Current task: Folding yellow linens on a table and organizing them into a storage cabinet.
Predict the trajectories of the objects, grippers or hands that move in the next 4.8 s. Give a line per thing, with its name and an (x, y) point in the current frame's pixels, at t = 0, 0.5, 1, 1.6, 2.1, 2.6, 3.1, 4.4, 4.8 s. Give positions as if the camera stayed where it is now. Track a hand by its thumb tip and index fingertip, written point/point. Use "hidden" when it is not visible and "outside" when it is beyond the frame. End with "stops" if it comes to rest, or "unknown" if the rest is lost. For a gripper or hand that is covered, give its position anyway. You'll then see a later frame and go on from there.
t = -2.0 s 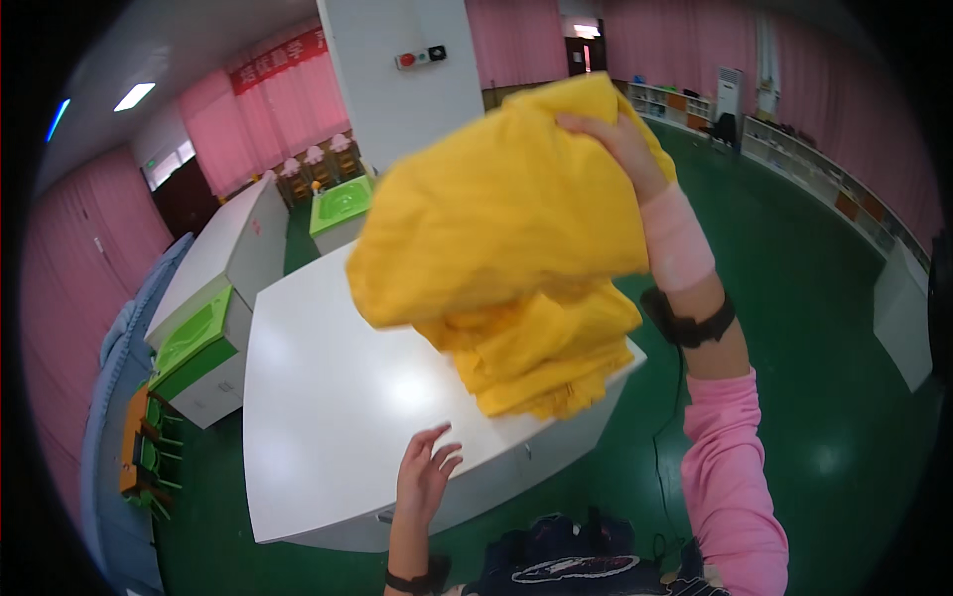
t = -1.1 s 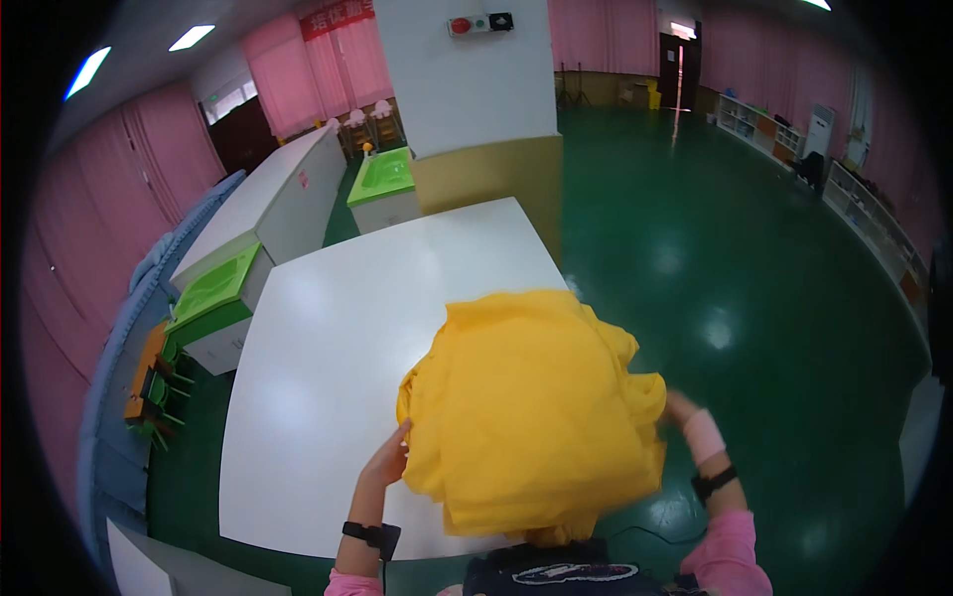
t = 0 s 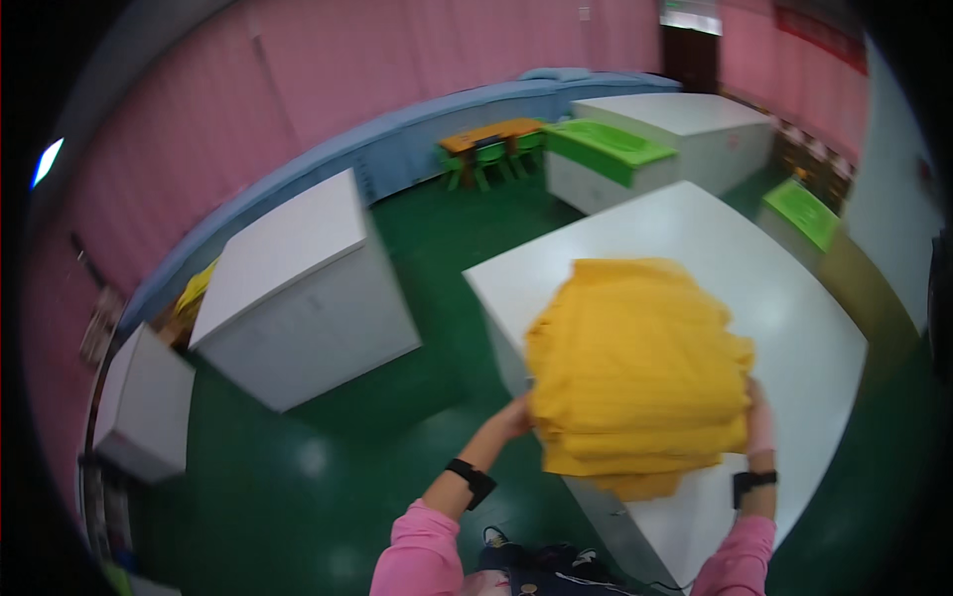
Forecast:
folded yellow linen: (637, 355) (607, 334) stops
stack of folded yellow linens: (637, 372) (419, 302) stops
white cabinet door: hidden (253, 361) (253, 361) (253, 361) (255, 358) (244, 407) (240, 398) stops
white cabinet door: hidden (302, 334) (302, 334) (302, 334) (297, 330) (346, 348) (336, 338) stops
left hand: (549, 391)/(560, 391) (329, 463)/(333, 461) (251, 458)/(250, 456) (260, 349)/(260, 351) (263, 347)/(263, 350) (224, 436)/(225, 439) (242, 457)/(244, 462) (390, 406)/(398, 410) (490, 369)/(501, 378)
right hand: (750, 387)/(744, 372) (421, 400)/(418, 397) (288, 362)/(288, 362) (276, 344)/(280, 343) (275, 343)/(278, 344) (355, 378)/(363, 383) (343, 393)/(350, 389) (400, 592)/(404, 592) (622, 567)/(624, 564)

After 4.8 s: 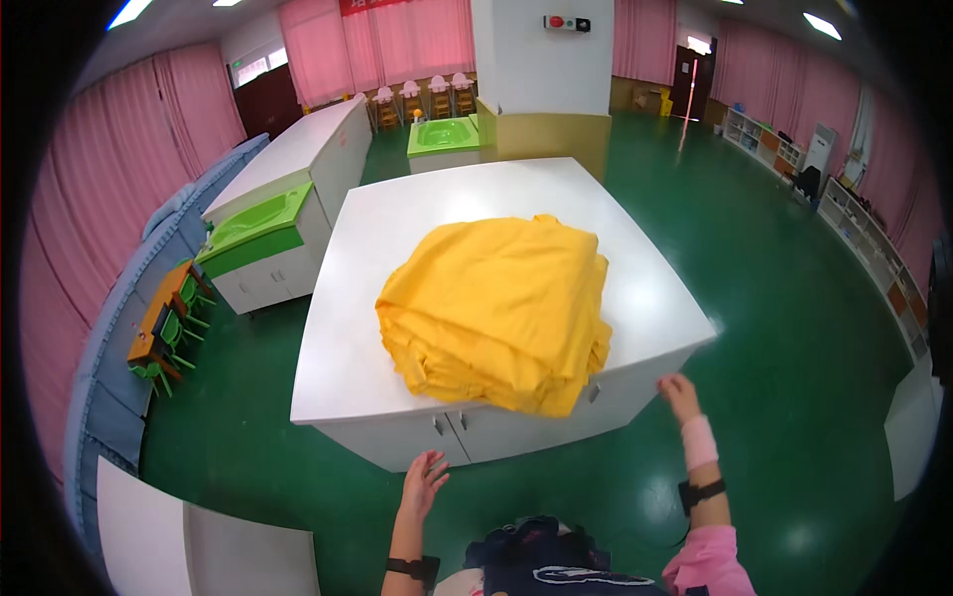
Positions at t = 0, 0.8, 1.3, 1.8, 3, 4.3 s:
folded yellow linen: (499, 291) (503, 272) (509, 362) outside hidden hidden
stack of folded yellow linens: (496, 313) (501, 307) (505, 382) outside outside outside
left hand: (422, 457)/(432, 453) (458, 404)/(466, 397) unknown
right hand: (664, 383)/(660, 383) (557, 276)/(546, 275) (554, 302)/(541, 302) (481, 515)/(466, 512) outside outside

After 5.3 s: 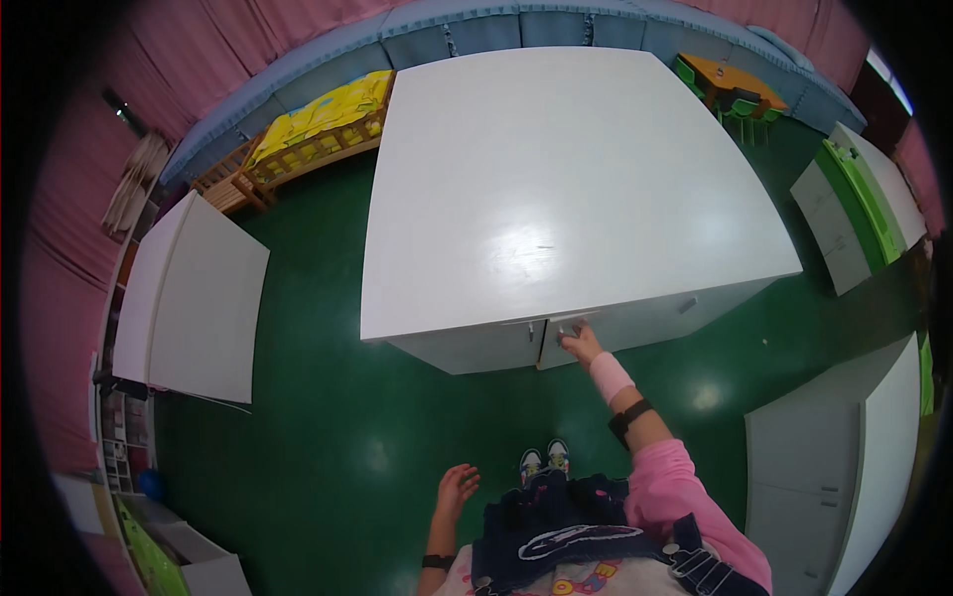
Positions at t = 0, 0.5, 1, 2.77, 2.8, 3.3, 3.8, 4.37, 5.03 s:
yellow patterned pillow: hidden hidden hidden (358, 91) (358, 91) (358, 91) (358, 91) (358, 91) (344, 68)
left hand: (460, 469)/(466, 466) (487, 469)/(490, 466) (431, 510)/(433, 506) (229, 288)/(232, 288) (229, 275)/(232, 275) (250, 207)/(253, 209) (280, 145)/(283, 148) (319, 131)/(315, 131) (312, 115)/(313, 117)
right hand: (561, 340)/(576, 318) (577, 355)/(573, 354) (561, 425)/(557, 423) (306, 251)/(308, 251) (309, 247)/(311, 247) (316, 179)/(318, 180) (333, 130)/(335, 132) (372, 111)/(388, 103) (346, 68)/(348, 65)

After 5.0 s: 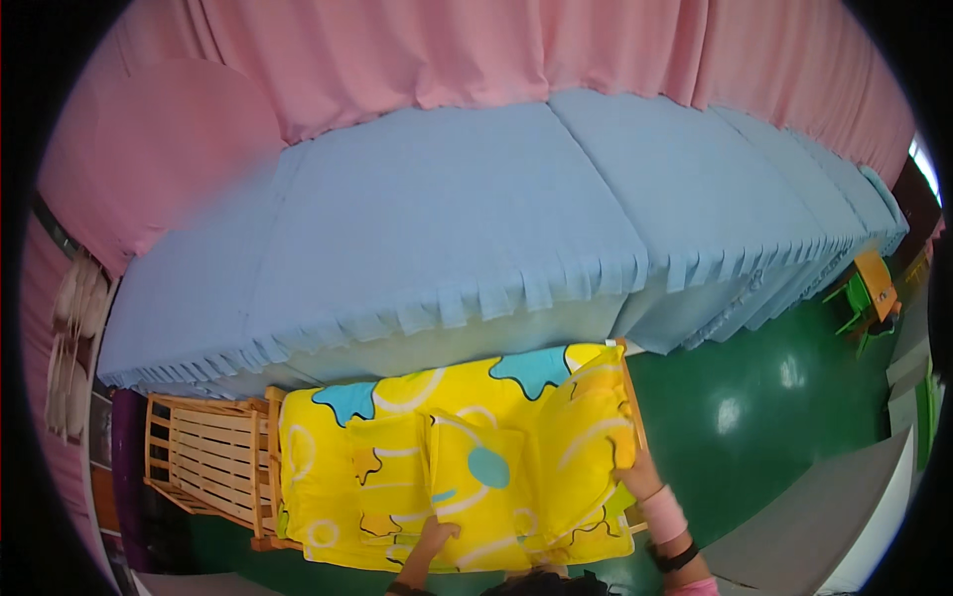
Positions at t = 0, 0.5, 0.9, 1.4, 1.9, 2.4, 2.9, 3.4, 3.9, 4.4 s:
yellow pillow with blue circle: (479, 489) (341, 471) (316, 211) (355, 195) stops
yellow patterned pillow: (584, 447) (503, 164) (503, 194) stops
yellow pillow with orange stars: (389, 477) (389, 477) (389, 477) (389, 477) (381, 469) (348, 539) (320, 213) (378, 207) stops
yellow patterned quilt: (447, 447) (447, 447) (447, 447) (447, 447) (447, 447) (447, 447) (447, 447) (447, 447) (439, 464) (454, 499)
left hand: (452, 532)/(451, 526) (337, 543)/(331, 514) (265, 331)/(244, 317) (415, 527)/(426, 537) (403, 511)/(408, 521) (413, 578)/(415, 590) (395, 584)/(401, 587) (432, 554)/(437, 558) (392, 544)/(398, 545) (366, 578)/(371, 567)
right hand: (609, 471)/(605, 449) (590, 223)/(592, 212) (582, 453)/(581, 446) (618, 534)/(618, 534) (583, 524)/(584, 526) (390, 533)/(390, 528) (441, 270)/(447, 263) (602, 529)/(623, 517) (595, 523)/(619, 501) (619, 447)/(620, 435)

